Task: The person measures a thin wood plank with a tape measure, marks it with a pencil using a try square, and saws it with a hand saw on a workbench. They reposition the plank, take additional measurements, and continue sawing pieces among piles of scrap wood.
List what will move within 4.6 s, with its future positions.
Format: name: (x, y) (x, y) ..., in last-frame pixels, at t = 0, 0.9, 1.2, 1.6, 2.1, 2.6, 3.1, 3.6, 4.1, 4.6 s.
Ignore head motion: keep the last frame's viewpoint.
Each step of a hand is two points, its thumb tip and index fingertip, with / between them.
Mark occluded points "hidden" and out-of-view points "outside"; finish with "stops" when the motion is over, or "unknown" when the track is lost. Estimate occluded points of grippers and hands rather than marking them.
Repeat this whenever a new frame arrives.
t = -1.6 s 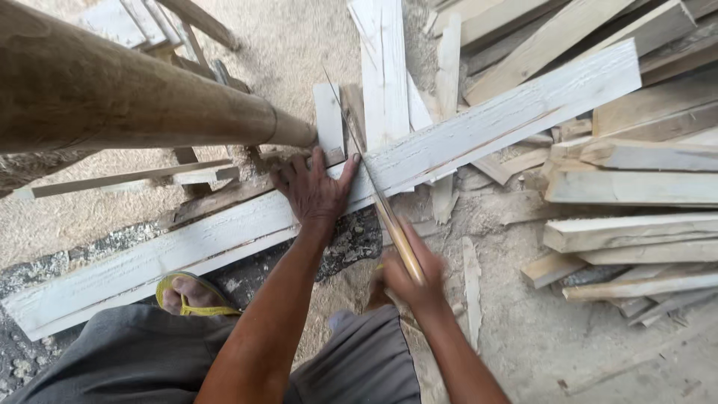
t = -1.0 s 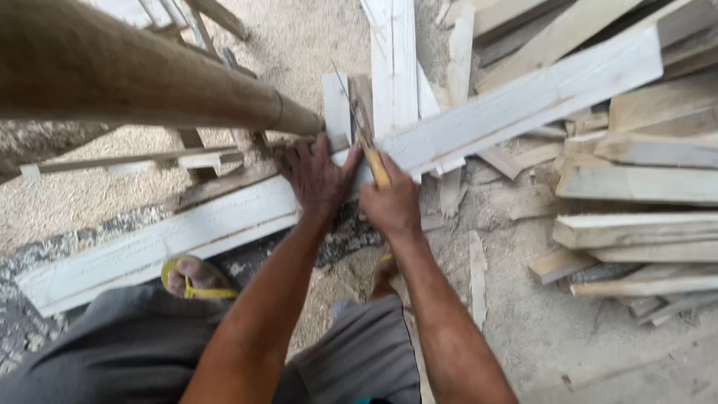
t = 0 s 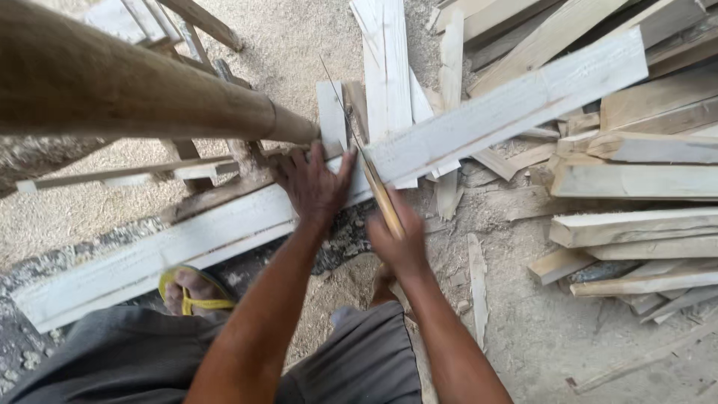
hand saw with wooden handle: (361, 153) (417, 297) (386, 210) (439, 312) (481, 258) (501, 267) (396, 203) (359, 167) (354, 165) (466, 196)
white plank with a brown streak: (185, 245) (199, 239) (199, 239) (199, 239) (199, 239) (199, 239) (199, 239) (199, 239) (204, 225) (346, 225)
short white plank piece: (510, 104) (514, 110) (512, 112) (557, 102) (424, 200) (353, 164) (339, 147) stops
left hand: (354, 156)/(320, 145) (425, 185)/(416, 129) (424, 174)/(419, 129) (451, 205)/(436, 150) (441, 277)/(400, 258) (398, 247)/(366, 252) (376, 224)/(367, 226) (252, 234)/(190, 208) (240, 258)/(199, 196) (361, 253)/(334, 220)
right hand: (384, 230)/(388, 195) (439, 370)/(442, 335) (376, 235)/(384, 215) (441, 346)/(453, 316) (479, 319)/(494, 295) (503, 328)/(518, 305) (403, 264)/(419, 232) (369, 222)/(380, 183) (332, 253)/(333, 216) (413, 296)/(415, 258)

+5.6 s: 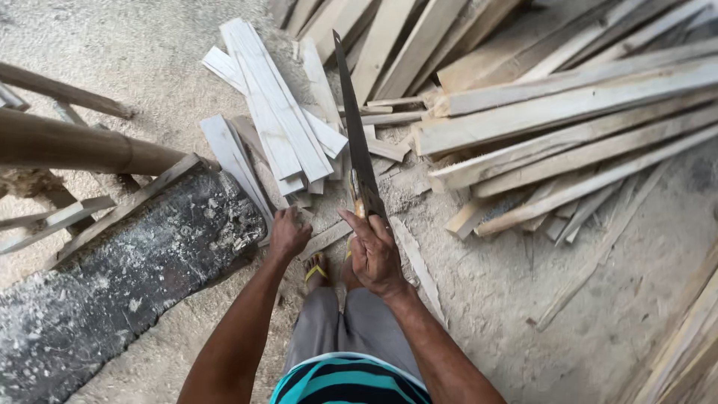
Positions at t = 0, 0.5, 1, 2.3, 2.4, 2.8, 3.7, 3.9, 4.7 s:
hand saw with wooden handle: (357, 140) (493, 133) (596, 125) (609, 126) (593, 118) (557, 107) (437, 161) (416, 157) (96, 323)
long pale plank with a knot: (572, 110) (572, 110) (572, 110) (571, 143) (552, 149) (460, 225) (333, 343) (309, 357) outside
left hand: (310, 226)/(294, 203) (407, 200)/(395, 178) (444, 175)/(443, 133) (444, 209)/(439, 176) (426, 216)/(425, 180) (308, 333)/(305, 265) (307, 362)/(303, 312) (282, 382)/(272, 331) outside
right hand: (361, 237)/(346, 208) (464, 206)/(457, 189) (569, 179)/(562, 166) (511, 204)/(536, 163) (498, 206)/(521, 161) (485, 210)/(480, 168) (416, 294)/(411, 242) (407, 279)/(397, 244) outside/(183, 401)

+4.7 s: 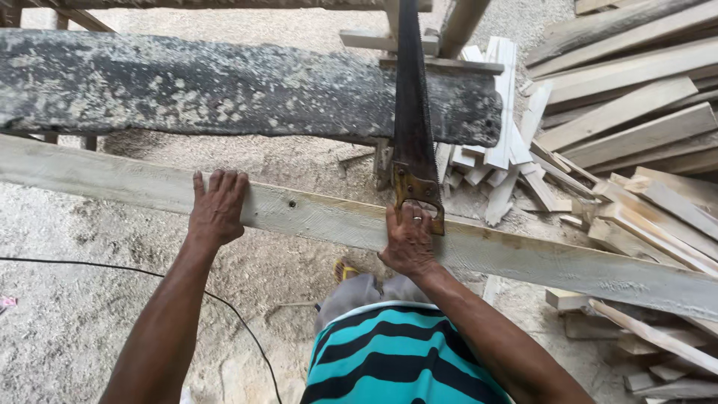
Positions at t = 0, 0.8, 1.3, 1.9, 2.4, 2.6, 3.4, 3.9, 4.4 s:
hand saw with wooden handle: (413, 112) (323, 41) (280, 30) (274, 10) (366, 61) (456, 125) (612, 128) (599, 114) (563, 90)
long pale plank with a knot: (342, 222) (269, 137) (232, 119) (227, 99) (273, 104) (308, 112) (396, 117) (398, 118) (372, 108)
left hand: (234, 226)/(243, 174) (176, 149)/(191, 114) (139, 133)/(152, 99) (234, 145)/(243, 104) (348, 153)/(352, 121) (392, 189)/(399, 162) (538, 186)/(542, 137) (516, 162)/(529, 125) (519, 125)/(501, 121)
right hand: (387, 248)/(391, 205) (301, 161)/(310, 119) (265, 143)/(264, 103) (254, 100)/(249, 76) (361, 169)/(350, 145) (431, 225)/(427, 208) (598, 186)/(622, 185) (611, 164)/(616, 159) (582, 144)/(585, 136)

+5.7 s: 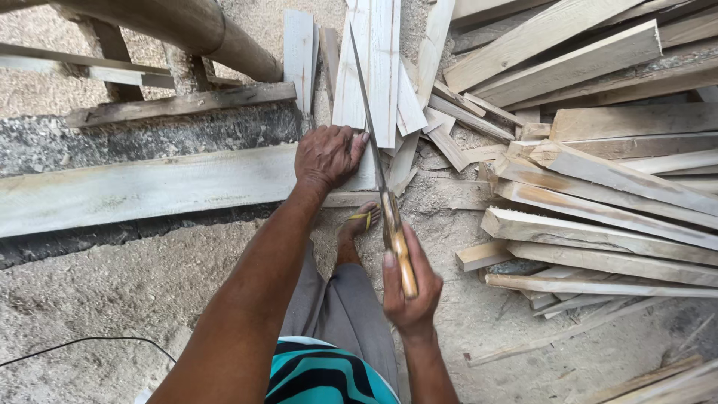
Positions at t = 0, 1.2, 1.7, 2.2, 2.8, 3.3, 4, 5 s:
hand saw with wooden handle: (376, 157) (371, 136) (371, 137) (370, 142) (384, 217) (380, 207) (375, 163) (376, 170)
long pale plank with a knot: (135, 191) (118, 192) (118, 192) (107, 195) (113, 193) (101, 193) stops
right hand: (390, 249)/(402, 219) (383, 223)/(394, 198) (382, 230)/(394, 204) (381, 237)/(392, 212) (394, 311)/(408, 282) (392, 302)/(404, 274) (380, 234)/(394, 209) (381, 237)/(391, 212)

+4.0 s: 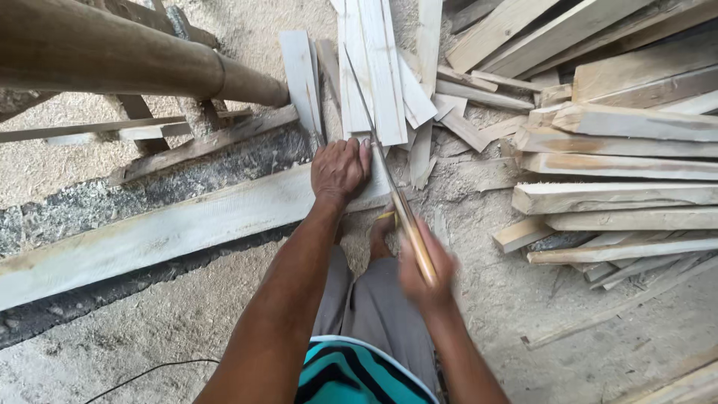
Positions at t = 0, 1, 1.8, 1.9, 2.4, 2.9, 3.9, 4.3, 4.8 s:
hand saw with wooden handle: (384, 163) (386, 169) (405, 231) (412, 254) (413, 258) (414, 258) (413, 266) (402, 229) (395, 205)
right hand: (401, 232)/(410, 205) (403, 234)/(409, 208) (427, 310)/(437, 280) (433, 327)/(443, 298) (432, 323)/(441, 294) (431, 331)/(440, 301) (433, 337)/(442, 309) (417, 304)/(426, 275) (407, 270)/(417, 247)

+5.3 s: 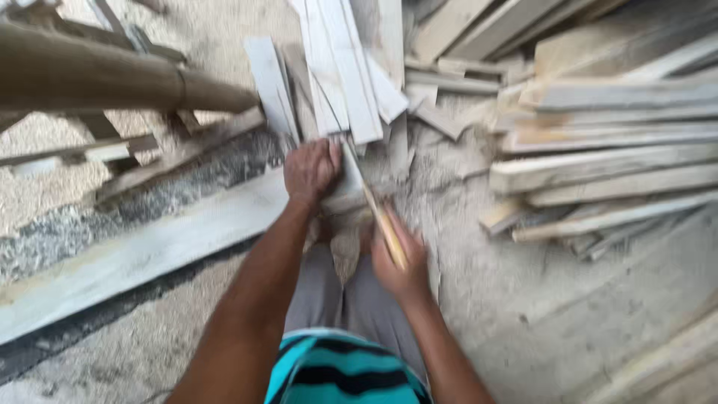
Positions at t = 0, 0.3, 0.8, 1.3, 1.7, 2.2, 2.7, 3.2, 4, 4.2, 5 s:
hand saw with wooden handle: (359, 174) (368, 196) (386, 238) (393, 255) (382, 224) (367, 193) (358, 164) (384, 218) (107, 310) (42, 235) outside
long pale plank with a knot: (129, 252) (118, 260) (114, 260) (118, 259) (124, 255) (119, 253) (112, 258) (123, 252) outside stops
left hand: (337, 139)/(328, 149) (335, 141)/(326, 154) (335, 142)/(328, 155) (336, 140)/(326, 152) (336, 140)/(326, 154) (334, 139)/(325, 153) (334, 136)/(326, 151) (332, 144)/(323, 127) (152, 272)/(168, 258) (93, 249)/(95, 231) outside
right hand: (383, 240)/(388, 213) (388, 249)/(393, 224) (402, 290)/(414, 264) (412, 313)/(419, 283) (405, 297)/(414, 267) (388, 263)/(397, 233) (374, 214)/(384, 190) (399, 302)/(415, 272) (234, 375)/(193, 350) (170, 320)/(108, 308) (60, 199)/(48, 174)

